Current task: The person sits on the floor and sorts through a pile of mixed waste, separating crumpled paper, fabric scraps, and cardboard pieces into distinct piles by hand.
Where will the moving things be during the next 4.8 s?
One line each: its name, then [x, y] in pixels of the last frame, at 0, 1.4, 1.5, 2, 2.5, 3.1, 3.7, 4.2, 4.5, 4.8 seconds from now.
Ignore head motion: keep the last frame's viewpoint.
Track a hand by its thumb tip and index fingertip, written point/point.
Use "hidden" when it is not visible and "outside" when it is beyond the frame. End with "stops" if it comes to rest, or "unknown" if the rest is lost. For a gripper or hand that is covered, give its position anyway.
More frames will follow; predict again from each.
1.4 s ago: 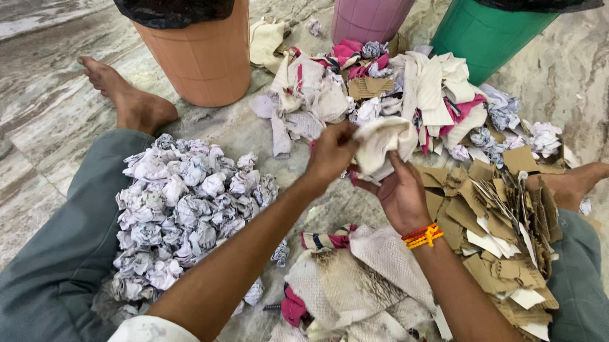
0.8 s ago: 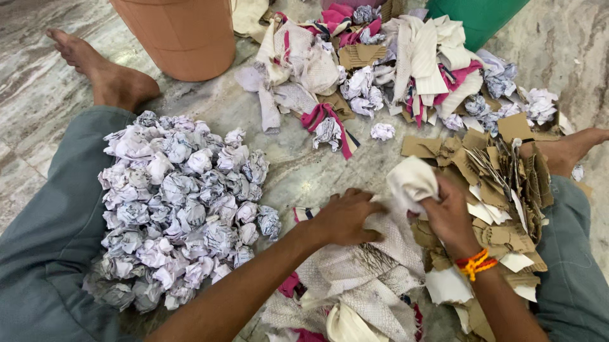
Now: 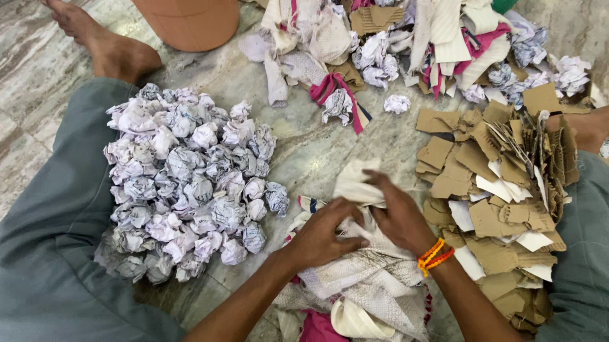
crumpled paper ball with green mark: [337, 106] [337, 106] [337, 106] [337, 106] [337, 106] [337, 106] [333, 129] [311, 131] [289, 138] [281, 150]
pink fabric strip with navy and cream stripes: [337, 87] [337, 87] [337, 87] [337, 87] [337, 87] [337, 87] [337, 87] [330, 99] [328, 122] [349, 130]
left hand: [367, 247]/[362, 225] [354, 204]/[341, 178] [355, 206]/[348, 174] [359, 222]/[360, 199] [365, 220]/[357, 184] [346, 142]/[340, 120] [320, 135]/[324, 111] [316, 147]/[309, 116] [306, 156]/[288, 123] [294, 160]/[279, 137]
right hand: [371, 208]/[366, 173] [371, 197]/[377, 175] [382, 193]/[387, 169] [373, 207]/[369, 189] [379, 197]/[377, 177] [356, 163]/[358, 148] [339, 170]/[341, 160] [338, 151]/[341, 135] [352, 155]/[351, 144] [379, 137]/[375, 141]

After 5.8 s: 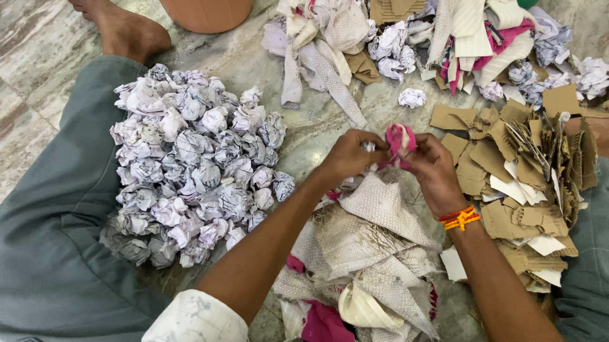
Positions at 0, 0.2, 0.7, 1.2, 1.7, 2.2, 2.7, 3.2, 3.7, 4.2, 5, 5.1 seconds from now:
crumpled paper ball with green mark: [366, 152] [372, 153] [328, 147] [324, 158] [317, 161] [179, 85] [116, 98] [122, 101] [106, 102] [103, 101] [111, 102] [111, 102]
pink fabric strip with navy and cream stripes: [399, 144] [402, 141] [422, 174] [391, 216] [359, 227] [359, 222] stops
left hand: [386, 161]/[390, 156] [392, 145]/[395, 141] [346, 135]/[342, 140] [345, 141]/[338, 145] [323, 166]/[330, 143] [202, 91]/[172, 70] [131, 94]/[86, 70] [134, 109]/[113, 84] [122, 89]/[75, 78] [120, 92]/[65, 79] [340, 157]/[338, 129] [338, 154]/[335, 124]
right hand: [405, 149]/[402, 140] [405, 151]/[400, 136] [437, 185]/[424, 162] [410, 249]/[397, 211] [379, 248]/[370, 224] [408, 208]/[402, 200] [404, 209]/[408, 194] [404, 209]/[408, 194] [409, 207]/[412, 195] [411, 208]/[411, 197] [390, 165]/[390, 154] [373, 154]/[373, 140]

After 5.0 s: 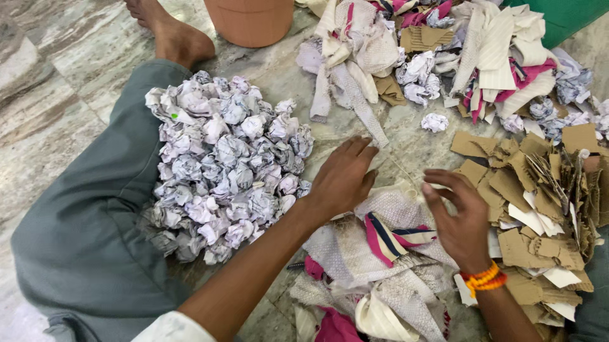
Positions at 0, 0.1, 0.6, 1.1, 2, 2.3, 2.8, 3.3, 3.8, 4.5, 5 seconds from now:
long pale lavender mesh cloth: [343, 85] [343, 85] [338, 84] [344, 109] [411, 153] [424, 153] [410, 157] [500, 148] [396, 213] [459, 227] [407, 225]
left hand: [373, 175]/[372, 148] [369, 172]/[368, 142] [357, 186]/[353, 150] [350, 157]/[353, 130] [385, 166]/[382, 135] [391, 161]/[392, 142] [398, 147]/[399, 152] [394, 147]/[396, 158] [376, 202]/[379, 184] [374, 147]/[375, 118] [407, 169]/[418, 134]
right hand: [425, 187]/[425, 177] [407, 175]/[408, 162] [369, 159]/[373, 142] [405, 166]/[397, 153] [420, 149]/[421, 142] [427, 145]/[431, 133] [400, 167]/[401, 154] [505, 142]/[505, 138] [412, 245]/[405, 203] [487, 232]/[479, 219] [423, 221]/[411, 209]

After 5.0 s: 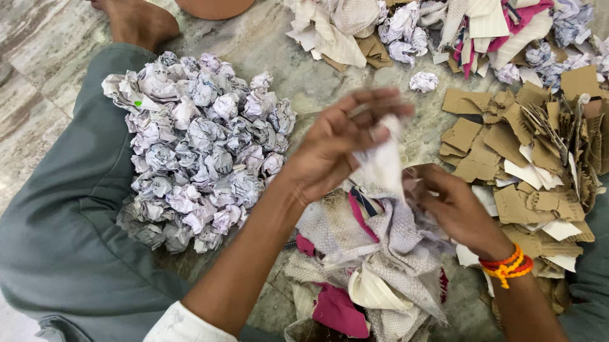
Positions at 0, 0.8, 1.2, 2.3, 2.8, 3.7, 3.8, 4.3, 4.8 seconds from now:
long pale lavender mesh cloth: [395, 195] [406, 209] [401, 206] [389, 193] stops
small white crumpled paper ball: [423, 82] [423, 82] [423, 82] [423, 82] [423, 82] [435, 65] [431, 69] [406, 79] [435, 59]
cream ribbed cloth: [340, 44] [340, 44] [340, 44] [340, 44] [340, 44] [326, 28] [324, 23] outside [379, 67]
left hand: [381, 136]/[392, 96] [406, 195]/[408, 168] [391, 217]/[396, 191] [362, 161]/[350, 147] [364, 135]/[353, 121] [357, 55]/[351, 57] [357, 47]/[348, 52] [399, 4]/[384, 17] [386, 90]/[382, 107]
right hand: [411, 190]/[399, 178] [414, 210]/[411, 197] [435, 187]/[430, 172] [377, 134]/[379, 118] [413, 94]/[431, 66] [421, 75]/[438, 54] [419, 77]/[434, 60] [402, 83]/[400, 67] [382, 75]/[381, 66]

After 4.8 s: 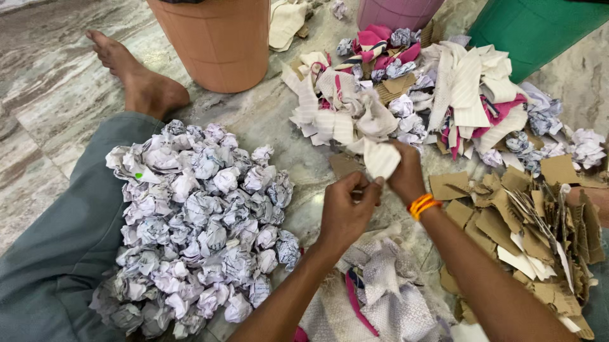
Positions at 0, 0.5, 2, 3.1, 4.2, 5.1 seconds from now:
small white crumpled paper ball: [425, 150] [459, 134] hidden hidden [413, 337] [447, 300]
cream ribbed cloth: [373, 154] [450, 91] [442, 221] [479, 205] [407, 299] [394, 330]
left hand: [380, 182]/[376, 197] [354, 184]/[359, 179] [367, 122]/[380, 121] [450, 113]/[464, 129] [420, 280]/[375, 223] outside/[386, 282]
right hand: [376, 160]/[374, 151] [473, 99]/[456, 90] [451, 220]/[444, 207] [490, 196]/[492, 178] outside/[384, 281] [414, 295]/[409, 264]

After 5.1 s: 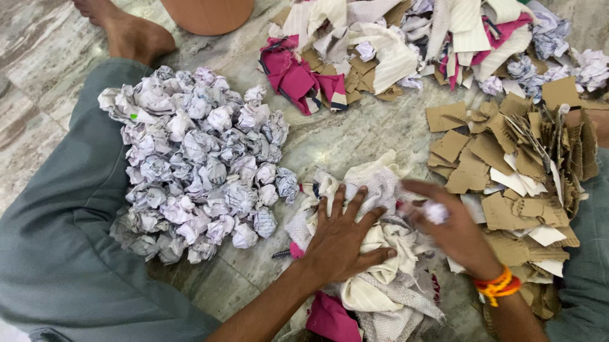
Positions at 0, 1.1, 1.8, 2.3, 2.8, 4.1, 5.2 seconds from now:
small white crumpled paper ball: [435, 213] [275, 178] [168, 184] [169, 189] stops
cream ribbed cloth: [385, 242] [300, 235] stops
left hand: [395, 255]/[381, 207] [278, 199]/[260, 161] [184, 200]/[148, 176] [179, 198]/[157, 178] [185, 195]/[163, 180] [335, 228]/[310, 208] [371, 170]/[363, 124]
right hand: [405, 214]/[402, 189] [283, 178]/[290, 164] [317, 182]/[315, 178] [320, 181]/[319, 178] [323, 180]/[322, 178] [337, 197]/[335, 189] [373, 102]/[388, 88]

